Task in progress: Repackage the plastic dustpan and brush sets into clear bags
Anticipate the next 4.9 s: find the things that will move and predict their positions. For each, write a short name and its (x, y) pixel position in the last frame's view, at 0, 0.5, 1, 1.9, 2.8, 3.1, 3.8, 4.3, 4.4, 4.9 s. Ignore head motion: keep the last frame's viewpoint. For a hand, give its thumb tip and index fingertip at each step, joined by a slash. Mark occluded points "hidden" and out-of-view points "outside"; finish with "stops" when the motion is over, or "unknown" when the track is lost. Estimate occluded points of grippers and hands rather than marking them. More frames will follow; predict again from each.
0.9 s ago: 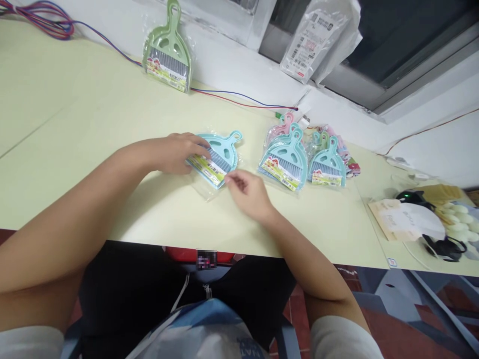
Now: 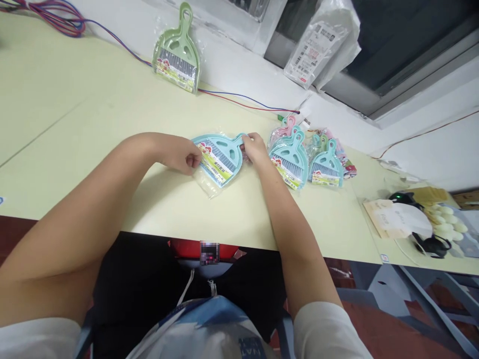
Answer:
light blue plastic dustpan: (219, 159) (231, 158) (233, 142) (210, 118) (217, 142) (218, 151) (232, 146) (215, 165) stops
light blue hand brush: (223, 156) (236, 156) (239, 143) (216, 119) (224, 144) (225, 153) (238, 147) (219, 165) stops
yellow-green paper label card: (213, 165) (218, 158) (220, 141) (195, 116) (203, 139) (203, 148) (185, 123) (173, 129) (173, 129) (179, 124)
clear plastic bag: (219, 164) (229, 159) (236, 142) (254, 129) (264, 129) stops
left hand: (190, 174)/(192, 171) (202, 149)/(199, 148) (220, 134)/(216, 139) (190, 113)/(185, 113) (201, 132)/(202, 134) (216, 142)/(210, 143) (190, 129)/(187, 117) (166, 104)/(167, 103) (157, 98)/(159, 97) (180, 117)/(181, 115)
right hand: (240, 136)/(244, 137) (267, 142)/(268, 146) (273, 141)/(272, 148) (279, 144)/(280, 151) (259, 144)/(256, 148) (241, 160)/(243, 161) (254, 153)/(256, 157) (239, 169)/(241, 173) (241, 171)/(244, 176) (229, 172)/(227, 169)

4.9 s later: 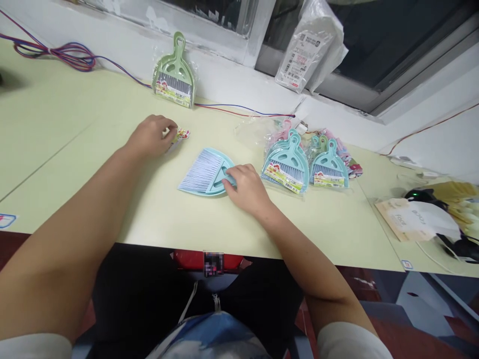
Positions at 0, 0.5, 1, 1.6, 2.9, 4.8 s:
light blue plastic dustpan: (209, 175) (208, 176) (210, 177) (247, 133) (203, 113) (191, 139)
light blue hand brush: (214, 175) (215, 177) (218, 173) (256, 132) (240, 153) (232, 168)
left hand: (177, 130)/(178, 128) (188, 135)/(186, 130) (184, 121)/(186, 120) (247, 178)/(249, 172) (196, 122)/(194, 138) (176, 133)/(169, 143)
right hand: (226, 179)/(224, 176) (222, 185)/(226, 181) (228, 184)/(232, 179) (241, 158)/(244, 160) (233, 168)/(244, 175) (230, 176)/(241, 191)

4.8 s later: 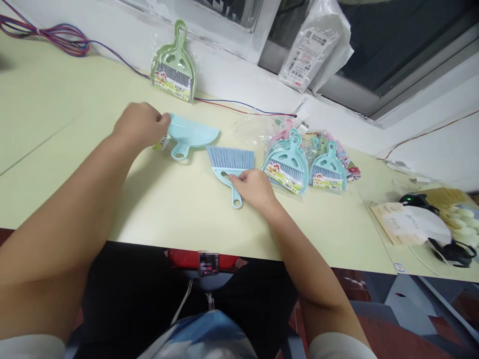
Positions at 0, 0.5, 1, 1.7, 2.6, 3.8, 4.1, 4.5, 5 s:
yellow-green paper label card: (160, 143) (158, 136) (156, 134) (155, 137) stops
left hand: (174, 128)/(166, 138) (159, 139)/(152, 132) (166, 135)/(148, 130) (161, 104)/(138, 107) (201, 137)/(187, 88) (208, 142)/(188, 150) (206, 142)/(185, 154) (206, 140)/(183, 152) (200, 136)/(190, 144)
right hand: (229, 175)/(240, 190) (235, 175)/(238, 183) (237, 169)/(240, 175) (240, 167)/(263, 171) (247, 157)/(258, 169) (254, 164)/(248, 178) (263, 156)/(267, 181) (246, 160)/(250, 166) (245, 178)/(230, 177)

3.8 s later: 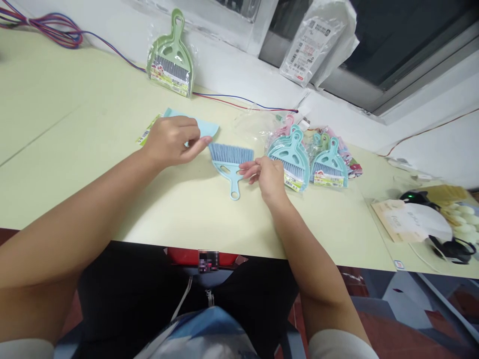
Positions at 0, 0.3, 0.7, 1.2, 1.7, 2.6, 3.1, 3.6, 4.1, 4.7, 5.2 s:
light blue plastic dustpan: (196, 126) (196, 126) (196, 126) (196, 126) (196, 126) (194, 128) (200, 84) (240, 120) (259, 124) (260, 127) (265, 129)
light blue hand brush: (231, 163) (231, 163) (231, 163) (231, 163) (231, 163) (225, 163) (256, 123) (267, 120) (265, 125) (256, 131) (258, 131)
left hand: (206, 138)/(186, 147) (205, 138)/(183, 151) (205, 136)/(181, 149) (198, 132)/(188, 140) (178, 121)/(166, 132) (182, 141)/(174, 139) (185, 115)/(178, 110) (228, 143)/(225, 144) (229, 142)/(234, 142) (235, 152)/(239, 146) (238, 153)/(236, 150)
right hand: (254, 161)/(248, 175) (264, 153)/(267, 179) (246, 157)/(250, 163) (245, 176)/(230, 174) (243, 174)/(234, 175) (240, 186)/(231, 186) (252, 161)/(238, 159) (260, 158)/(242, 148) (259, 158)/(243, 149) (254, 163)/(237, 152) (248, 163)/(233, 155)

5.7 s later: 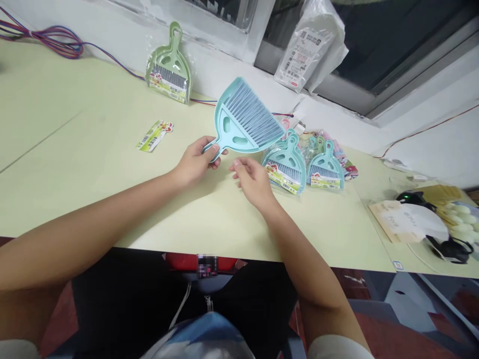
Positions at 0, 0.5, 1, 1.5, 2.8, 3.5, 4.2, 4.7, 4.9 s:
light blue plastic dustpan: (245, 120) (248, 126) (244, 125) (237, 129) (246, 126) (214, 151) (210, 172) (210, 182) (210, 182)
light blue hand brush: (242, 124) (245, 130) (242, 133) (237, 135) (244, 133) (218, 154) (215, 172) (212, 181) (212, 181)
yellow-green paper label card: (154, 136) (154, 136) (154, 136) (154, 136) (154, 136) (156, 130) (157, 131) (169, 124) (204, 144)
left hand: (226, 145)/(222, 147) (238, 168)/(234, 163) (235, 183)/(234, 173) (234, 176)/(225, 181) (231, 182)/(233, 178) (168, 135)/(152, 124) (155, 147)/(140, 131) (177, 132)/(164, 135) (217, 152)/(212, 151)
right hand: (232, 159)/(232, 165) (239, 151)/(239, 166) (244, 153)/(246, 162) (240, 154)/(245, 167) (247, 152)/(248, 164) (233, 159)/(237, 168) (239, 171)/(240, 174) (240, 162)/(241, 155) (237, 154)/(233, 163)

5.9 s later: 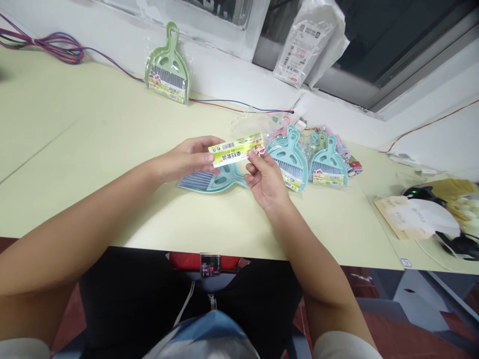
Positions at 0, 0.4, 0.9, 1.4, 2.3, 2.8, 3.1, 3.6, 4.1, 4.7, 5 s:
yellow-green paper label card: (237, 151) (232, 151) (232, 165) (230, 163) (225, 166) (222, 164) (224, 166) (227, 158) (234, 153) (225, 146) (228, 148)
left hand: (223, 164)/(229, 152) (232, 155)/(229, 153) (231, 162)/(227, 163) (209, 130)/(211, 141) (222, 128)/(227, 152) (217, 118)/(223, 142) (218, 123)/(225, 145) (184, 100)/(201, 128) (234, 149)/(228, 155) (224, 141)/(223, 147) (228, 144)/(224, 151)
right hand: (247, 150)/(256, 153) (245, 152)/(248, 156) (236, 163)/(235, 173) (238, 162)/(233, 169) (228, 165)/(231, 178) (225, 166)/(226, 175) (225, 164)/(225, 172) (231, 159)/(228, 163) (239, 151)/(232, 161) (224, 169)/(227, 166) (222, 170)/(224, 166)

